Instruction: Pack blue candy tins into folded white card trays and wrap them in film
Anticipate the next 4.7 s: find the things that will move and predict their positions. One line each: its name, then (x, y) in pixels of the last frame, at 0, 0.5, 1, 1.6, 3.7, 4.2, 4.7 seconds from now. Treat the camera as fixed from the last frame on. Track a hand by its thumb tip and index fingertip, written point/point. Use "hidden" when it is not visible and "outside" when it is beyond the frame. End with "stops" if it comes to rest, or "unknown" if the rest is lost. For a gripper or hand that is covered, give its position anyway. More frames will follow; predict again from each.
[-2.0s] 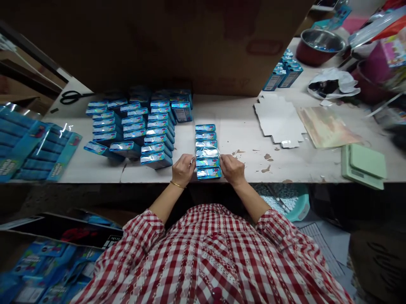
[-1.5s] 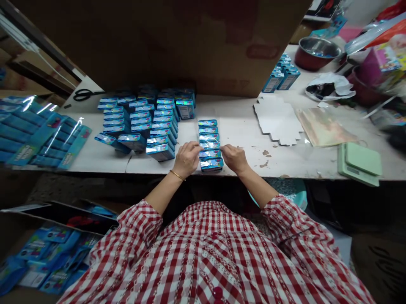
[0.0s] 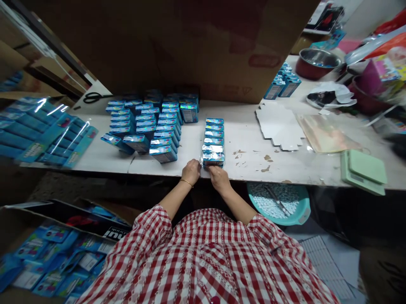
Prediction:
film-wrapped tray of blue candy tins: (214, 143) (214, 140) (202, 139) (204, 144) outside outside (37, 112)
left hand: (199, 165)/(200, 167) (201, 165)/(197, 168) (185, 147)/(184, 147) (172, 152)/(181, 151) outside outside outside
right hand: (210, 170)/(206, 169) (216, 166)/(212, 167) (211, 161)/(205, 162) (225, 131)/(231, 135) outside (5, 74)/(20, 92) (46, 91)/(59, 90)

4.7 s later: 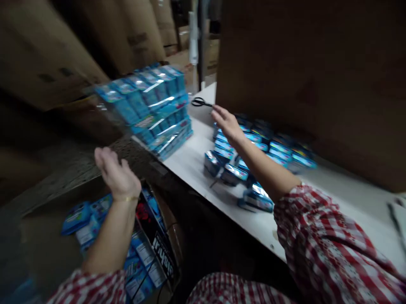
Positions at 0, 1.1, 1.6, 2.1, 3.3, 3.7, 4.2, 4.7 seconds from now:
white folding card tray: hidden outside outside (332, 245) (319, 247) (320, 246) (325, 243) (332, 247)
left hand: (107, 152)/(104, 142) outside/(304, 291) (313, 299)/(304, 282) (299, 280)/(309, 262) (311, 276)/(300, 270) (318, 281)/(305, 272) (316, 278)/(308, 274) (318, 271)/(310, 270)
right hand: (210, 111)/(208, 107) outside outside outside/(376, 286) (329, 282)/(317, 281) outside/(319, 292) (336, 297)/(353, 283) (336, 303)/(350, 284)

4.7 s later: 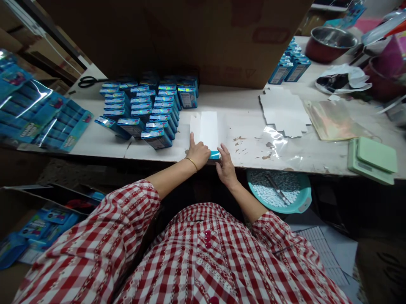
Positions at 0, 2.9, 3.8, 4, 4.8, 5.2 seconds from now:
white folding card tray: (208, 134) (198, 169) (204, 172) stops
left hand: (207, 154)/(207, 157) (182, 151)/(188, 142) (201, 150)/(204, 153) (202, 145)/(203, 149) (202, 147)/(198, 144) (202, 147)/(198, 145)
right hand: (219, 163)/(216, 147) (197, 191)/(199, 190) (214, 148)/(210, 143) (215, 147)/(211, 145) (213, 145)/(211, 148) (210, 146)/(212, 140)

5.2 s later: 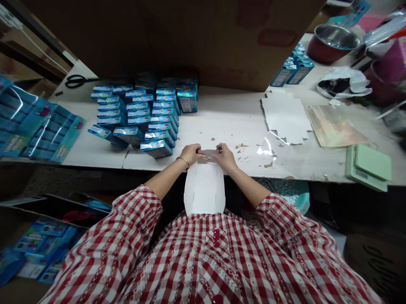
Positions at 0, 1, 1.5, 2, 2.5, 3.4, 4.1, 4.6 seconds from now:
white folding card tray: (205, 183) (211, 161) (213, 147) (212, 149) (219, 164) (218, 154) (205, 155) (204, 154)
left hand: (204, 157)/(200, 155) (207, 168)/(207, 155) (208, 163)/(203, 159) (208, 164)/(205, 160) (200, 168)/(213, 160) (214, 166)/(208, 166) (200, 151)/(195, 139) (197, 153)/(196, 145)

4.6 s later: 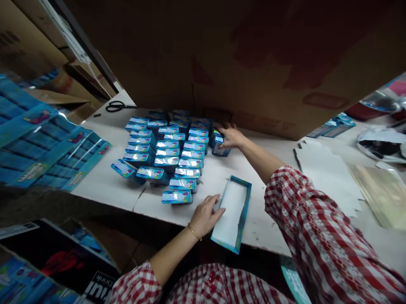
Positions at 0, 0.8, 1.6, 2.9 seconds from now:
white folding card tray: (232, 213) (234, 221) (236, 217) (245, 231)
bunch of three blue candy tins: (221, 141) (238, 188) (237, 187) (247, 203)
bunch of three blue candy tins: (182, 186) (182, 186) (182, 186) (245, 243)
left hand: (222, 209)/(221, 195) (220, 211)/(221, 189) (231, 210)/(230, 191) (252, 294)/(225, 221)
right hand: (218, 148)/(216, 124) (240, 205)/(235, 170) (225, 201)/(226, 173) (272, 275)/(272, 227)

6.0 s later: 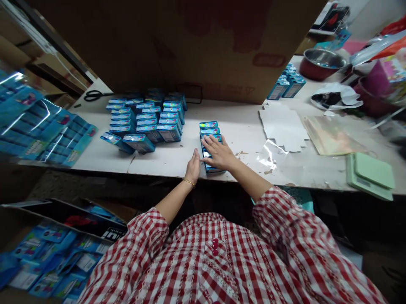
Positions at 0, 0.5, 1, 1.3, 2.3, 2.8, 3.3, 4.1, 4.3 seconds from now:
white folding card tray: (213, 165) (211, 159) (210, 159) (213, 158) (215, 170) (215, 170) (215, 170) (218, 171) (219, 172)
bunch of three blue candy tins: (210, 133) (212, 133) (211, 132) (211, 133) (216, 144) (216, 144) (216, 144) (218, 148) (219, 150)
bunch of three blue candy tins: (214, 158) (216, 158) (214, 158) (215, 158) (216, 171) (216, 171) (216, 171) (218, 177) (219, 179)
clear plastic film bag: (270, 158) (270, 158) (269, 159) (281, 157) (218, 143) (221, 137) (212, 125) (216, 120) (218, 118)
right hand: (202, 158)/(202, 138) (214, 138)/(214, 127) (270, 164)/(271, 163) (269, 155)/(270, 158) (224, 145)/(225, 147) (239, 143)/(236, 142) (230, 126)/(231, 122) (226, 134)/(225, 135) (225, 140)/(223, 138)

